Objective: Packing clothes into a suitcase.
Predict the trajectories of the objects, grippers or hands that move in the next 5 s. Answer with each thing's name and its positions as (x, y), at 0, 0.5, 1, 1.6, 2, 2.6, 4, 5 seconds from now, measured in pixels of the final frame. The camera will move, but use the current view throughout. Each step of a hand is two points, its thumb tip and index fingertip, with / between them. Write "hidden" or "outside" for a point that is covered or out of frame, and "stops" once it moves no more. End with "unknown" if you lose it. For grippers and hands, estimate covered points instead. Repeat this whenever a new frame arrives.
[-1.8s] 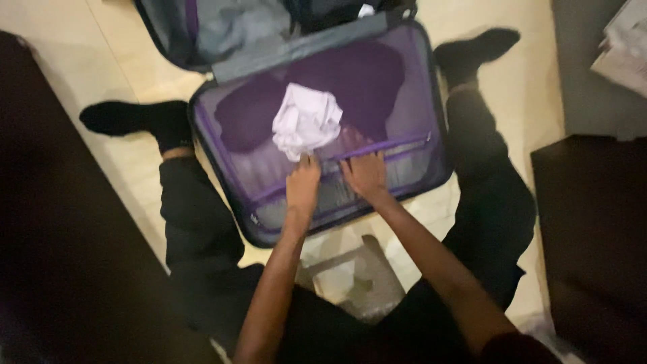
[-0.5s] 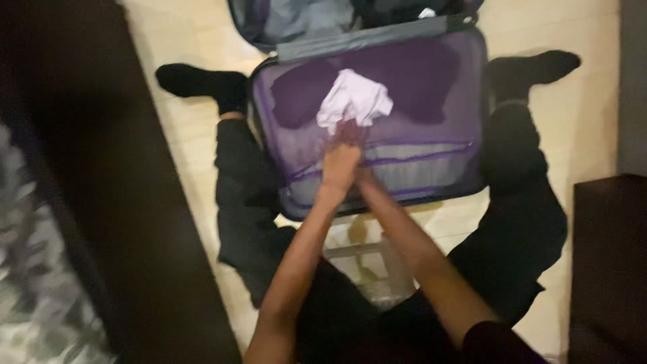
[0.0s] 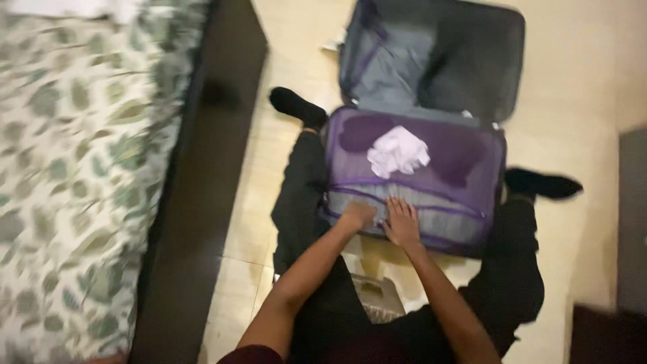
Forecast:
white cloth: (71, 6) (71, 6) (71, 6) outside outside (383, 174) (372, 184) (391, 155)
left hand: (370, 224)/(369, 216) (284, 159)/(279, 149) (137, 3)/outside outside outside (322, 173)/(343, 163) (333, 166)/(337, 175) (342, 159)/(343, 155)
right hand: (382, 221)/(389, 196) (379, 211)/(391, 188) (367, 219)/(383, 187) (356, 216)/(376, 187) (354, 207)/(376, 177) (436, 182)/(410, 167) (415, 195)/(407, 190) (415, 190)/(418, 181)

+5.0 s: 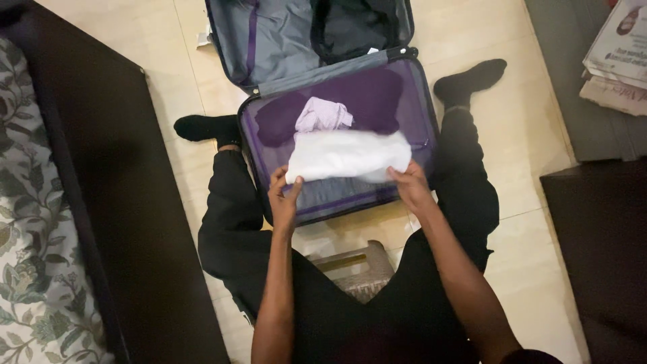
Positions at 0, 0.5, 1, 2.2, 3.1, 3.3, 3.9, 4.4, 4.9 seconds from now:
white cloth: (349, 156) (341, 163) (340, 165) (347, 170) (329, 166) (329, 168) (344, 186) (347, 191) (341, 192)
left hand: (301, 178)/(300, 172) (316, 184)/(309, 193) (306, 190)/(304, 191) (317, 181)/(312, 166) (324, 174)/(320, 164) (335, 178)/(319, 163) (345, 188)/(338, 176) (342, 187)/(341, 182) (334, 179)/(331, 176)
right hand: (389, 168)/(387, 156) (370, 168)/(371, 167) (373, 168)/(372, 166) (377, 170)/(378, 159) (343, 183)/(344, 171) (342, 188)/(345, 171) (351, 174)/(351, 169) (355, 174)/(351, 170) (349, 175)/(354, 169)

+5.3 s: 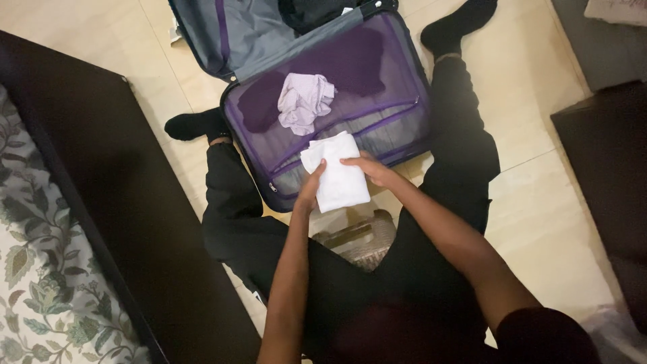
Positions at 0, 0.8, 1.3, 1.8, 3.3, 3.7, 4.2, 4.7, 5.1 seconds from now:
white cloth: (337, 172) (343, 171) (366, 153) (347, 156) (330, 100) (353, 98) stops
left hand: (324, 160)/(330, 162) (339, 166)/(334, 158) (365, 154)/(353, 156) (346, 147)/(336, 153) (366, 117)/(344, 117) (367, 139)/(356, 120) (336, 121)/(341, 109) (332, 109)/(334, 106) (326, 128)/(327, 123)
right hand: (341, 162)/(338, 159) (370, 132)/(380, 119) (381, 99)/(377, 106) (378, 113)/(375, 110) (370, 103)/(366, 109) (378, 107)/(372, 115) (374, 105)/(373, 116) (379, 102)/(382, 112) (403, 86)/(412, 80)

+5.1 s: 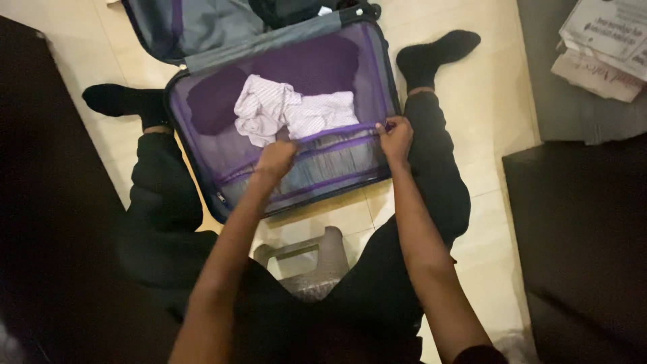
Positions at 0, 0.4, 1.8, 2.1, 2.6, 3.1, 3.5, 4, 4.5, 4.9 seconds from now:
metal zipper pull of the mesh pocket: (386, 125) (387, 127) (365, 148) (354, 153) (340, 155) (320, 149) (276, 170) (251, 179) (218, 191) (218, 191)
left hand: (287, 153)/(289, 148) (245, 187)/(235, 171) (261, 190)/(250, 168) (268, 190)/(258, 173) (270, 198)/(266, 178) (251, 186)/(247, 167) (241, 178)/(240, 163) (206, 171)/(206, 156) (192, 158)/(188, 149) (242, 184)/(239, 186)
right hand: (377, 122)/(388, 118) (388, 126)/(389, 126) (355, 154)/(368, 160) (348, 161)/(355, 161) (340, 164)/(345, 165) (318, 155)/(325, 160) (273, 177)/(281, 179) (213, 210)/(216, 204) (270, 211)/(269, 199) (348, 164)/(372, 121)

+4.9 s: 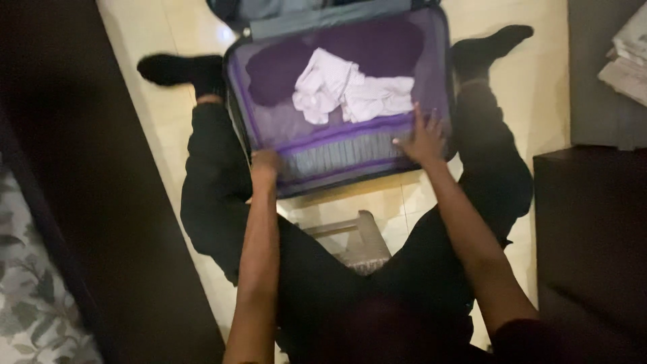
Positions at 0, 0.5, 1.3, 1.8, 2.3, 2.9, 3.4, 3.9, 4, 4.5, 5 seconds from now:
left hand: (275, 159)/(271, 162) (275, 157)/(265, 148) (321, 186)/(319, 170) (349, 199)/(354, 179) (353, 206)/(362, 188) (354, 221)/(351, 209) (348, 218)/(347, 198) unknown
right hand: (391, 143)/(419, 101) (390, 155)/(425, 124) (366, 163)/(370, 149) (364, 182)/(363, 165) (357, 196)/(363, 174) (357, 196)/(358, 177) (347, 192)/(347, 173) (354, 213)/(351, 202) (358, 222)/(355, 209) (362, 248)/(356, 223) (347, 261)/(337, 229)

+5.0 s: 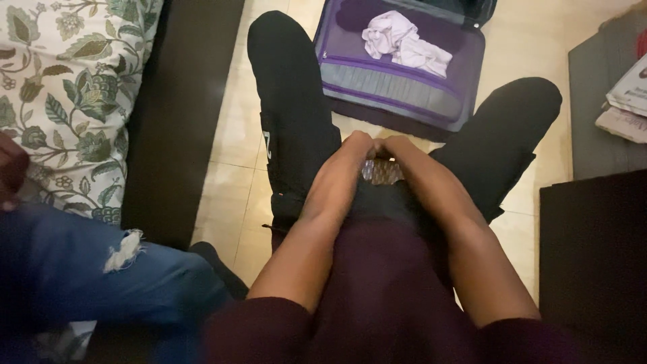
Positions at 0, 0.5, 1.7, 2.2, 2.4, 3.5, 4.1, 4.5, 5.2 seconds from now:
right hand: (357, 168)/(359, 143) (359, 140)/(365, 110) (358, 197)/(362, 167) (376, 253)/(380, 227) (378, 260)/(380, 235) (382, 176)/(382, 174) (438, 66)/(450, 43) (432, 68)/(448, 50) (421, 87)/(448, 64)

